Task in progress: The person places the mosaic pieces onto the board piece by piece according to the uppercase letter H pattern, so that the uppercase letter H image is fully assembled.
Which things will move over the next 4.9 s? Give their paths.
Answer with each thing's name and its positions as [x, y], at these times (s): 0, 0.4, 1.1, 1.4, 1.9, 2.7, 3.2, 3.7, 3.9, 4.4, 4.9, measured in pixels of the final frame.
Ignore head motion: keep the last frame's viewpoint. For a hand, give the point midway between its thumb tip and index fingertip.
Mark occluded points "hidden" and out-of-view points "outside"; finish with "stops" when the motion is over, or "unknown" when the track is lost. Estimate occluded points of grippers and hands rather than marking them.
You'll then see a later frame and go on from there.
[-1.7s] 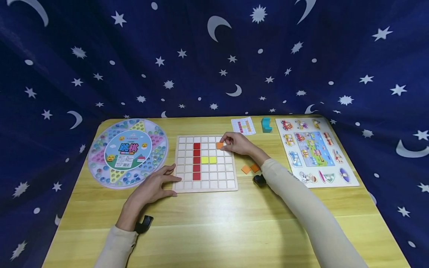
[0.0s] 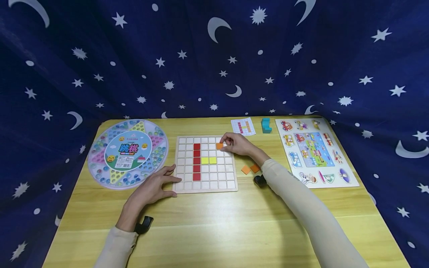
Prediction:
orange square mosaic tile: hidden hidden hidden [251, 147] [251, 147] [251, 147] [251, 145] [248, 143] [242, 144] [224, 151] [221, 152]
right hand: [225, 147] [225, 147] [245, 145] [257, 146] [256, 147] [256, 147] [256, 147] [254, 145] [247, 146] [229, 153] [226, 154]

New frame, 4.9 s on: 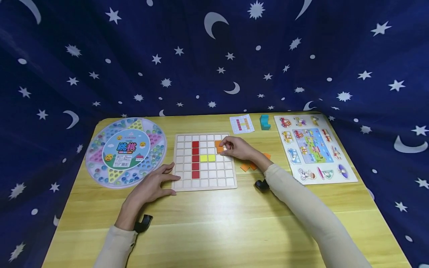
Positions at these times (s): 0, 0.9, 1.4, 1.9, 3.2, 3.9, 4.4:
right hand: [225, 151] [224, 152] [223, 152] [224, 152] [224, 152] [235, 151] [243, 159]

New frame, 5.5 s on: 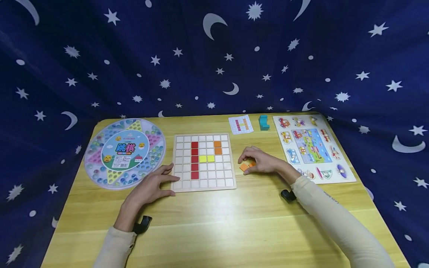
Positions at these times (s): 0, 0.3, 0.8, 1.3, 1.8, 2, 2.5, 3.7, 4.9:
orange square mosaic tile: [244, 167] [244, 167] [243, 166] [243, 166] [242, 163] [241, 161] [233, 158] [220, 158] [219, 158]
right hand: [247, 170] [247, 170] [246, 169] [247, 168] [246, 166] [245, 164] [237, 161] [224, 162] [223, 161]

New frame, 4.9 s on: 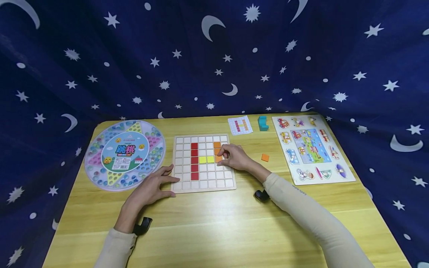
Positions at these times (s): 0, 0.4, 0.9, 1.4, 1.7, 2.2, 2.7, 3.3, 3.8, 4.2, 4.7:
right hand: [222, 162] [221, 162] [222, 161] [220, 157] [220, 158] [221, 158] [220, 158] [229, 155] [258, 150] [258, 164] [258, 165]

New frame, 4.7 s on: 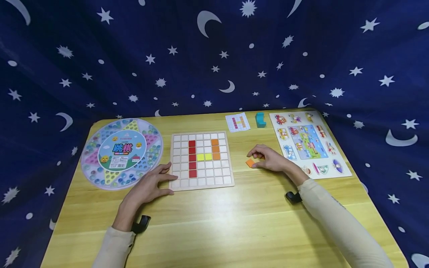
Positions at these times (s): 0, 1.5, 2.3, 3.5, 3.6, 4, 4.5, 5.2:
orange square mosaic tile: [250, 163] [240, 157] [219, 161] [218, 163] stops
right hand: [255, 162] [245, 160] [224, 164] stops

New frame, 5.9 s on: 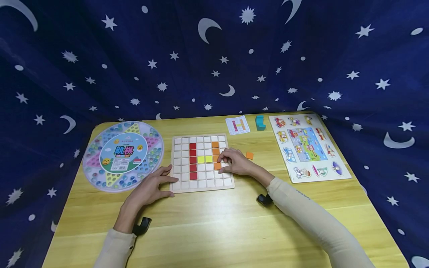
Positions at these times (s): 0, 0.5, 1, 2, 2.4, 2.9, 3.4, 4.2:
right hand: [223, 169] [224, 167] [244, 157] [254, 157] [253, 157] stops

